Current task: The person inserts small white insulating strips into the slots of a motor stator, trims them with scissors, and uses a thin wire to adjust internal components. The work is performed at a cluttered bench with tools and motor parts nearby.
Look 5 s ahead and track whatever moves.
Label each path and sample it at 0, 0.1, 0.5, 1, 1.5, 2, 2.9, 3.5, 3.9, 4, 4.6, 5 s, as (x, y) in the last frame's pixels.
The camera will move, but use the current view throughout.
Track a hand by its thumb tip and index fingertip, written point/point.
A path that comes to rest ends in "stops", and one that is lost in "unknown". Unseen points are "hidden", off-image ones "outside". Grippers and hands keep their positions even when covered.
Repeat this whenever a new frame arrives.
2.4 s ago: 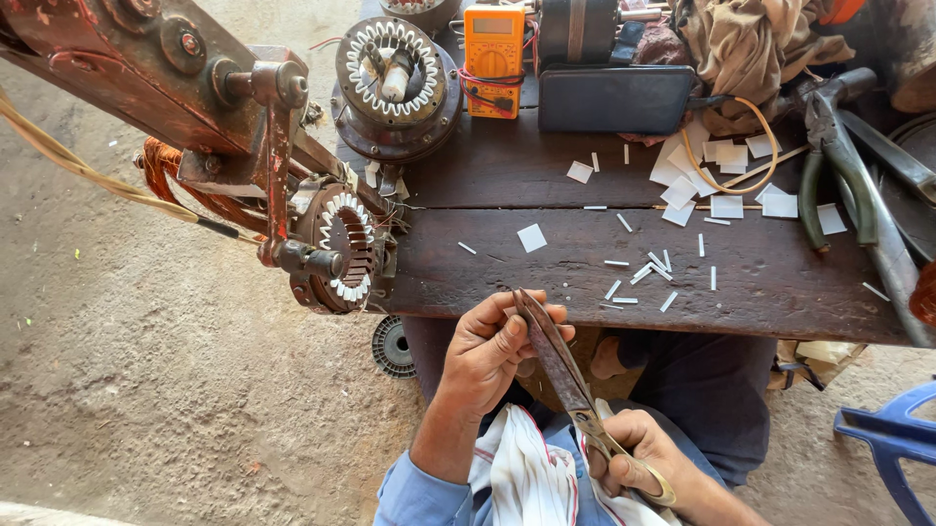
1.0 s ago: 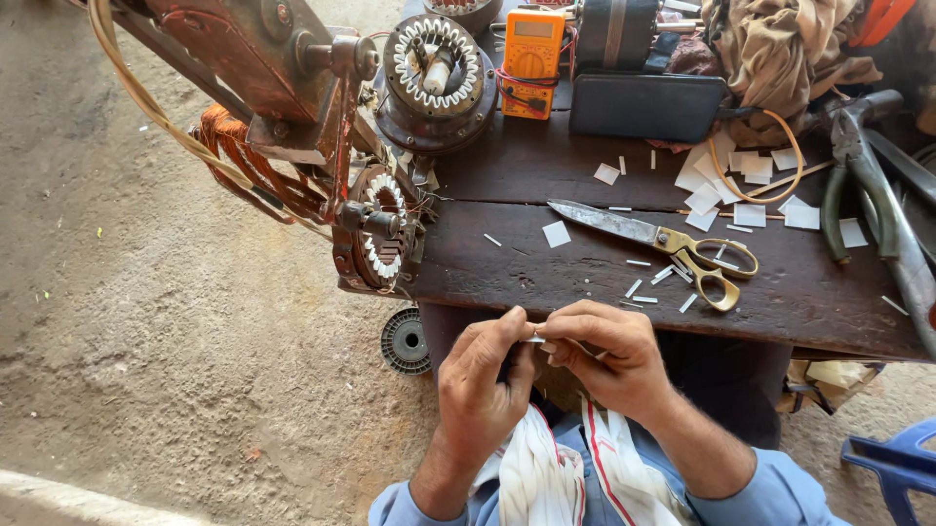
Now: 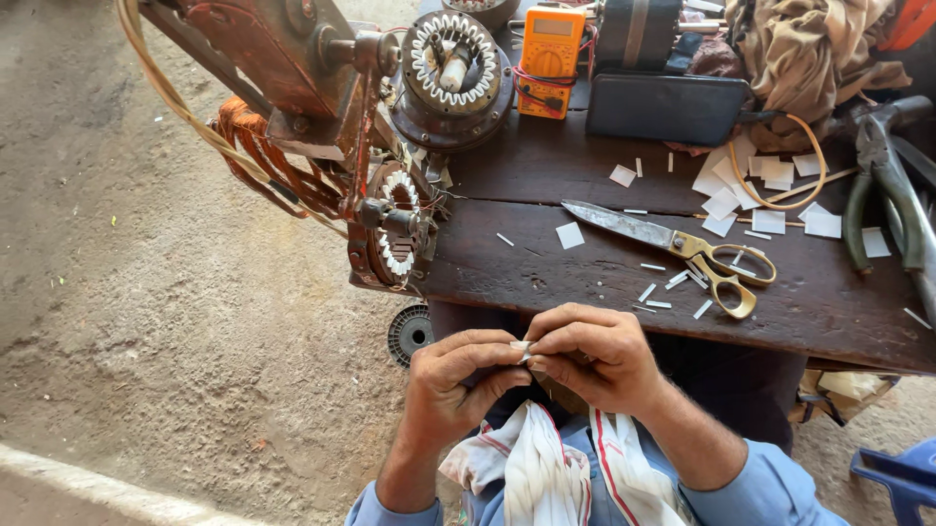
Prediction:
white insulating paper square: (522, 351) (509, 351) (436, 297) hidden hidden hidden hidden hidden hidden hidden hidden hidden
white insulating paper square: (569, 235) (569, 235) (569, 235) (569, 235) (569, 235) (569, 235) (569, 235) (569, 235) (569, 235) (569, 235) (569, 235) (539, 240)
left hand: (523, 369)/(516, 353) (510, 365)/(504, 352) (428, 331)/(415, 312) (331, 235)/(334, 225) (350, 227)/(358, 214) (365, 229)/(374, 219) (356, 202)/(366, 206) (363, 229)/(374, 218) (373, 221)/(379, 221) (375, 231)/(384, 228) (538, 285)/(544, 253) (555, 274)/(554, 242)
right hand: (533, 367)/(536, 352) (523, 362)/(524, 343) (453, 300)/(442, 281) (386, 210)/(388, 201) (366, 223)/(368, 213) (384, 227)/(383, 201) (386, 232)/(369, 203) (402, 247)/(386, 218) (403, 243)/(392, 206) (421, 263)/(409, 219) (573, 301)/(581, 271) (616, 276)/(619, 255)

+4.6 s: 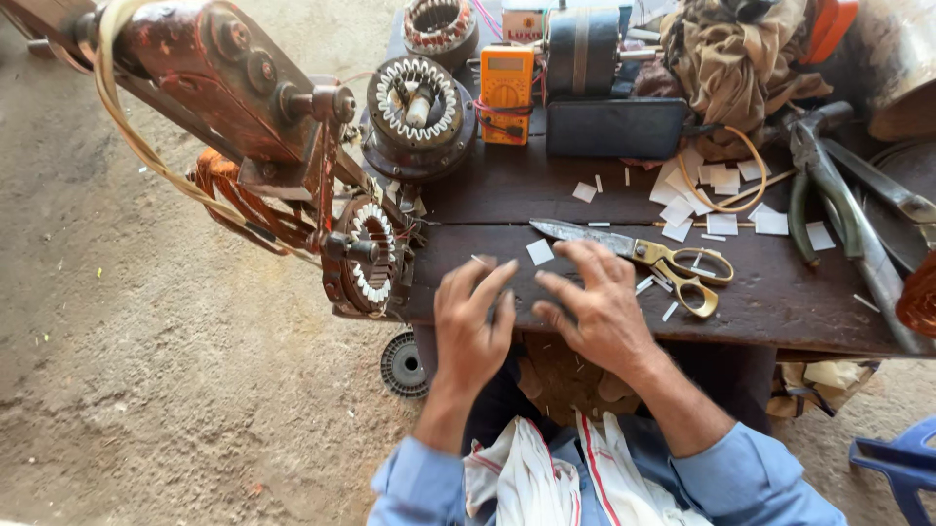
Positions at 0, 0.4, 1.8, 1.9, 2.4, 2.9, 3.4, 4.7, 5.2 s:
white insulating paper square: (540, 251) (517, 259) (522, 315) (534, 322) (574, 362) (562, 383) (565, 387) (514, 372) hidden
left hand: (506, 299)/(509, 269) (522, 287)/(519, 259) (524, 314)/(524, 288) (537, 321)/(527, 286) (570, 347)/(573, 338) (564, 363)/(562, 351) (568, 364)/(564, 352) (519, 357)/(518, 357) unknown
right hand: (538, 311)/(543, 283) (574, 284)/(574, 265) (684, 305)/(690, 291) (657, 323)/(657, 306) (591, 347)/(575, 338) (580, 365)/(567, 356) (578, 366)/(574, 354) (565, 351)/(561, 342) (578, 377)/(576, 371)

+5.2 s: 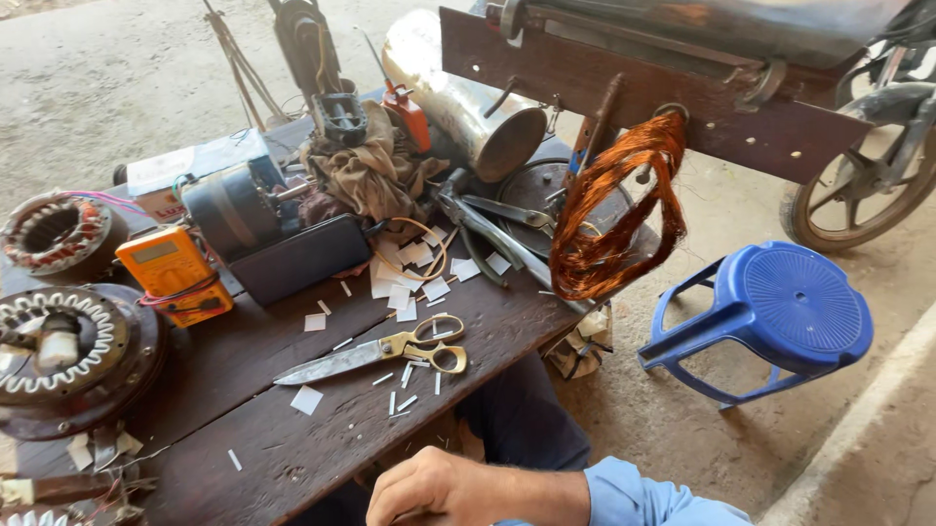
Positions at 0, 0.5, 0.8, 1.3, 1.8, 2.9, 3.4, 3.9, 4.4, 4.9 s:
white insulating paper square: hidden hidden hidden outside outside (292, 511) (199, 355) (59, 362) outside hidden
right hand: outside outside outside outside outside (292, 525)/(266, 501) (191, 346)/(162, 321) (75, 365)/(63, 344) (3, 453)/outside outside

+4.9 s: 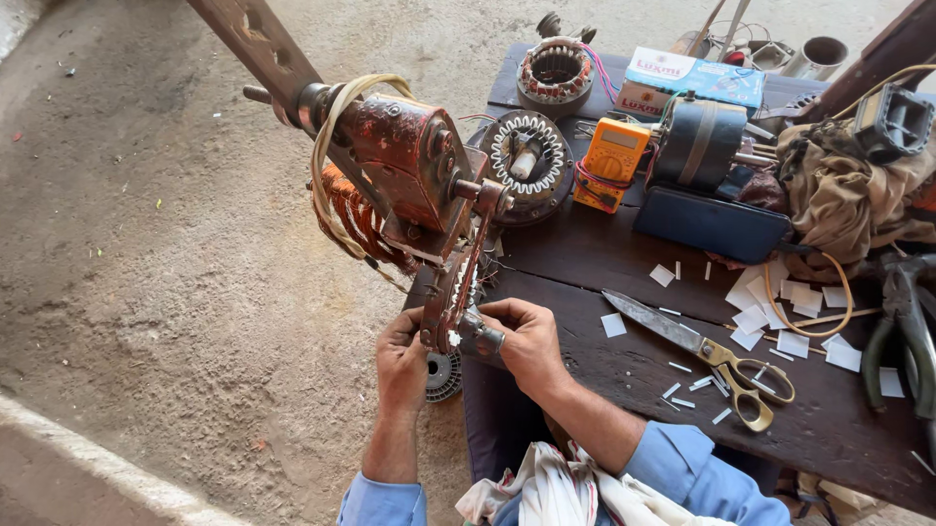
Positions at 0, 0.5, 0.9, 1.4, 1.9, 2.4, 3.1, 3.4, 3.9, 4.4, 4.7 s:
white insulating paper square: (613, 324) (613, 324) (613, 324) (613, 324) (613, 324) (596, 331) (572, 379) (581, 387) (564, 358) (563, 344) (574, 353)
left hand: (435, 322)/(439, 312) (434, 314)/(444, 317) (435, 305)/(446, 314) (446, 298)/(449, 305) (445, 315)/(448, 312) (482, 377)/(486, 381) (596, 393)/(605, 375) (605, 393)/(618, 386) (584, 343)/(580, 315) (585, 335)/(582, 315) (592, 345)/(594, 330)
right hand: (475, 316)/(473, 313) (477, 327)/(476, 310) (474, 311)/(484, 302) (480, 304)/(484, 294) (514, 334)/(512, 317) (609, 341)/(619, 311) (746, 375)/(755, 358) (772, 390)/(761, 358) (771, 402)/(772, 379) (766, 403)/(764, 376) (729, 396)/(734, 371)

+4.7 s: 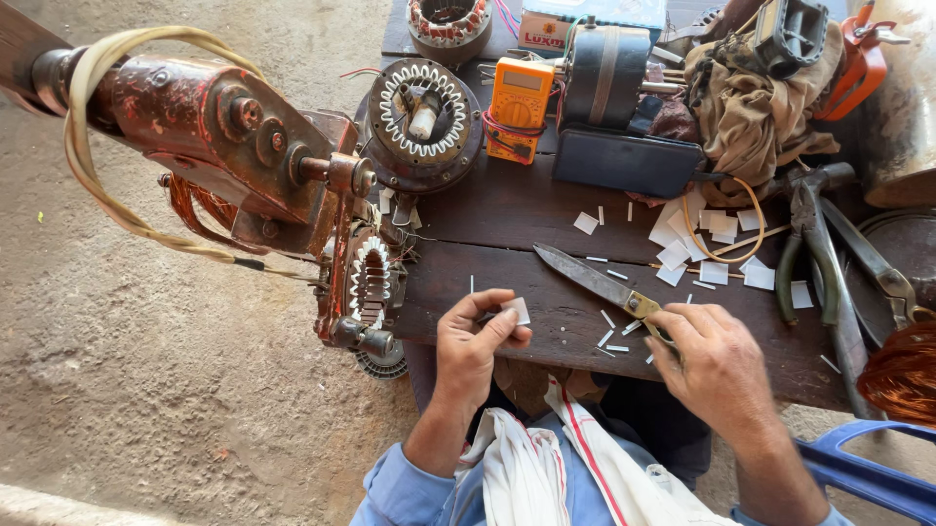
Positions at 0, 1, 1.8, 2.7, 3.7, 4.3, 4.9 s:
white insulating paper square: (515, 311) (535, 360) (541, 363) (553, 357) (546, 363) (543, 366) (541, 370)
left hand: (512, 314)/(513, 299) (527, 363)/(524, 354) (546, 366)/(544, 357) (560, 360)/(554, 348) (555, 372)/(551, 364) (540, 362)/(537, 367) (534, 358)/(541, 361)
right hand: (644, 343)/(646, 317) (544, 357)/(532, 351) (554, 363)/(544, 355) (568, 358)/(564, 346) (562, 363)/(559, 359) (553, 366)/(553, 356) (550, 367)/(539, 357)

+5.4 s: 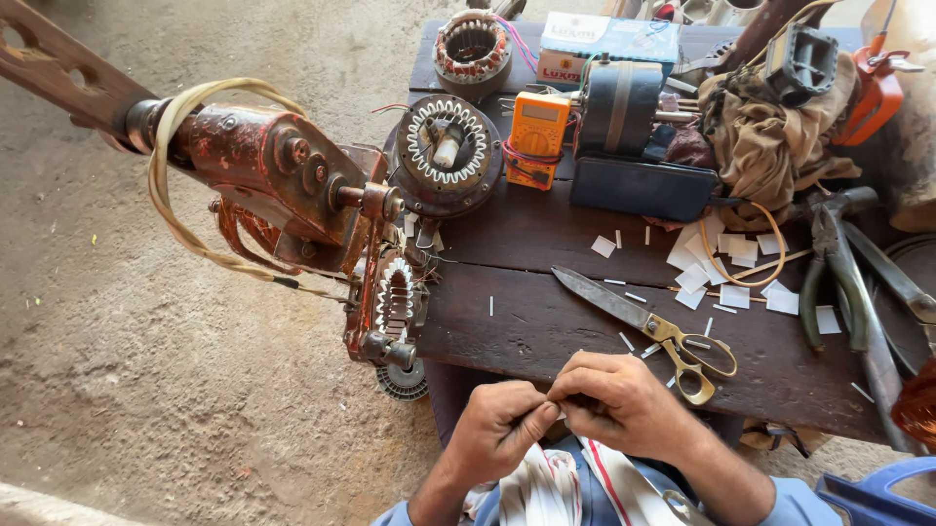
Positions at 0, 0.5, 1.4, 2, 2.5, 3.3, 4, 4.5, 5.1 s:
white insulating paper square: (557, 412) (540, 387) (556, 387) (534, 393) (424, 349) hidden hidden hidden hidden
left hand: (555, 408)/(552, 410) (538, 391)/(538, 391) (544, 387)/(542, 380) (519, 390)/(514, 389) (403, 395)/(407, 386) (344, 332)/(363, 324) (367, 311)/(387, 316) (357, 319)/(372, 310) (361, 319)/(367, 307)
right hand: (572, 407)/(557, 396) (587, 365)/(586, 357) (579, 395)/(571, 387) (545, 414)/(545, 381) (434, 354)/(434, 342) (399, 337)/(400, 328) (405, 316)/(404, 306) (408, 322)/(401, 307) (404, 336)/(394, 320)

